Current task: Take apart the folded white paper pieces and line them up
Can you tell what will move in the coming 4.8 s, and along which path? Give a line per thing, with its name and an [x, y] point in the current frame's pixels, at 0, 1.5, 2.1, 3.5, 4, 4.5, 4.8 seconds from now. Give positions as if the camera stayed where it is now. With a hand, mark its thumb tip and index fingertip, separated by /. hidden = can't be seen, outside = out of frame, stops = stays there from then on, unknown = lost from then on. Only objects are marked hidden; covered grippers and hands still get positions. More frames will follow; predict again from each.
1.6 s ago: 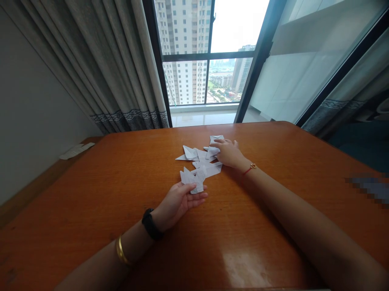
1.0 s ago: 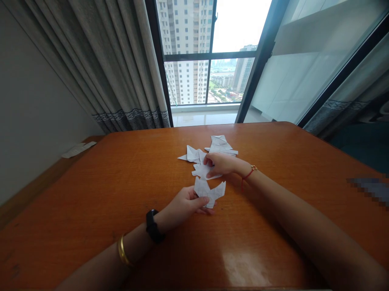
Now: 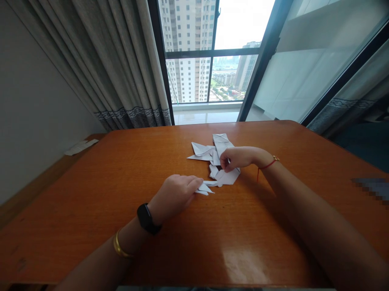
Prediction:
white origami bird: [204, 188] [203, 179] [207, 177] [206, 184] [249, 137] [253, 137] [254, 137]
white origami boat: [227, 176] [238, 178] stops
left hand: [195, 191]/[203, 184] [207, 183]/[206, 182] [208, 183]/[209, 181] [202, 187]/[196, 192] [205, 188]/[202, 189] [206, 196]/[204, 196] [205, 196]/[203, 195]
right hand: [229, 171]/[225, 171] [221, 173]/[211, 175] [216, 173]/[216, 164] [209, 183]/[209, 180] [248, 140]/[250, 144] [255, 133]/[261, 133] [260, 129]/[271, 127]

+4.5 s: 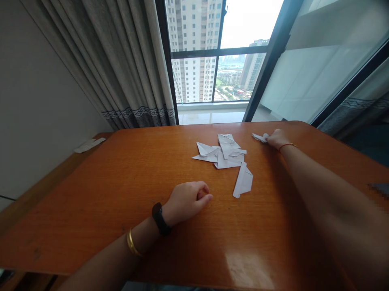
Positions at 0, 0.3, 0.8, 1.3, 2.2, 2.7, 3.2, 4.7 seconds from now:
white origami boat: [243, 180] [243, 180] [243, 180] [243, 180] [243, 180] [244, 183] [212, 186] [212, 180]
white origami boat: [229, 149] [229, 149] [230, 146] [197, 179] [210, 184] [202, 176] [209, 187] [211, 180]
left hand: [211, 197]/[209, 197] [211, 197]/[209, 196] [210, 196]/[208, 195] [200, 173]/[201, 168] [218, 200]/[216, 176] [204, 178]/[204, 173] [217, 195]/[215, 179] [202, 181]/[201, 185]
right hand: [263, 134]/[268, 135] [268, 130]/[280, 128] [224, 147]/[229, 148] [221, 166]/[218, 163] [216, 180]/[229, 188] [250, 180]/[242, 174] [218, 178]/[221, 178] [216, 178]/[218, 178]

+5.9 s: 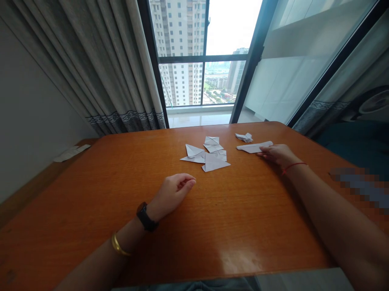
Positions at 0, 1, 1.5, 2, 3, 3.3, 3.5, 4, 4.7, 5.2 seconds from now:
square folded white paper: [212, 141] [211, 141] hidden hidden [186, 177] [195, 184] [194, 184] [193, 175] stops
left hand: [195, 181]/[196, 182] [195, 183]/[195, 187] [196, 185]/[197, 188] [196, 185]/[197, 184] [190, 178]/[189, 172] [193, 176]/[199, 174] [194, 176]/[201, 177] [194, 182]/[178, 161] [191, 180]/[192, 174] [187, 182]/[193, 176]
right hand: [258, 150]/[262, 148] [214, 139]/[220, 139] unknown

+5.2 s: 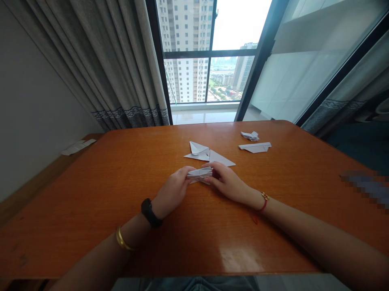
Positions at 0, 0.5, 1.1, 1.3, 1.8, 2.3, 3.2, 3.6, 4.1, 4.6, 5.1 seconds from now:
square folded white paper: [199, 174] [199, 176] [199, 175] [201, 177] [253, 160] [268, 163] [264, 156] stops
white origami heart: [219, 159] [219, 159] [219, 159] [219, 159] [219, 159] [219, 159] [219, 159] [219, 159] [218, 160] [176, 164] [187, 176]
left hand: [190, 179]/[197, 173] [194, 176]/[193, 177] [195, 176]/[189, 183] [197, 177]/[191, 183] [198, 177]/[198, 180] [199, 180]/[199, 181] [199, 182]/[199, 182] [199, 181]/[199, 182] [199, 182]/[200, 183] [183, 165]/[187, 167] [185, 168]/[199, 174]
right hand: [206, 177]/[202, 170] [206, 174]/[206, 174] [205, 175]/[207, 177] [205, 173]/[211, 178] [253, 158]/[260, 163] [271, 158]/[275, 155] [262, 162]/[255, 158] [268, 165]/[259, 148] [228, 170]/[231, 166] [196, 148]/[203, 149] [206, 141]/[207, 142]

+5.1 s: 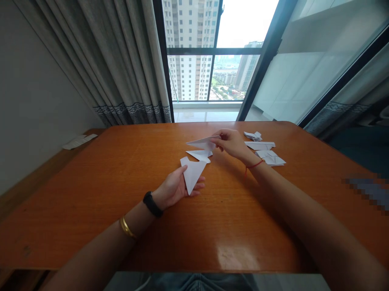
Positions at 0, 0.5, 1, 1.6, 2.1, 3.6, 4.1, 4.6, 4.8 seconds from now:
white origami heart: [192, 173] [196, 178] [186, 170] [186, 172] [204, 168] [201, 169] [201, 167] [201, 164] [207, 161]
white origami heart: [204, 143] [197, 175] [186, 170] hidden hidden hidden hidden hidden hidden
white origami heart: [200, 155] [200, 155] [198, 153] [187, 169] hidden hidden hidden hidden hidden
left hand: [187, 166]/[202, 172] [195, 165]/[207, 174] [186, 167]/[191, 165] [188, 160]/[194, 164] [203, 174]/[204, 168] [203, 175]/[202, 188] [200, 176]/[198, 181] [203, 174]/[200, 181] [203, 173]/[202, 175]
right hand: [210, 140]/[210, 141] [195, 164]/[189, 157] [207, 154]/[205, 156] [197, 166]/[187, 166] [206, 174]/[208, 180] [206, 171]/[207, 174] [207, 174]/[206, 174] [205, 172]/[206, 172] [212, 166]/[213, 168]

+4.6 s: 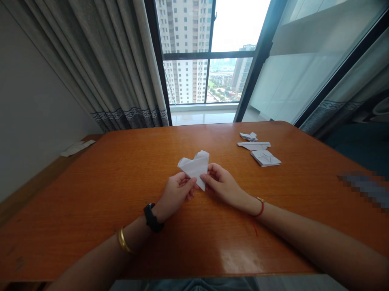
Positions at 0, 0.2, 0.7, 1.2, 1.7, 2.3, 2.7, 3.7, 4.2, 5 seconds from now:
white origami heart: [196, 167] [201, 164] [273, 174] [287, 185] stops
left hand: [199, 178]/[196, 184] [199, 176]/[198, 178] [200, 179]/[199, 180] [200, 182]/[198, 181] [199, 179]/[197, 178] [199, 179]/[197, 180] [198, 180]/[197, 180] [181, 172]/[172, 182] [181, 174]/[175, 184] [183, 177]/[177, 186]
right hand: [201, 175]/[202, 174] [207, 169]/[209, 170] [277, 172]/[280, 174] [293, 188]/[294, 189] [276, 163]/[278, 159] [260, 163]/[259, 157] [283, 180]/[281, 169] [235, 170]/[245, 185] [233, 174]/[243, 188] [226, 177]/[237, 192]

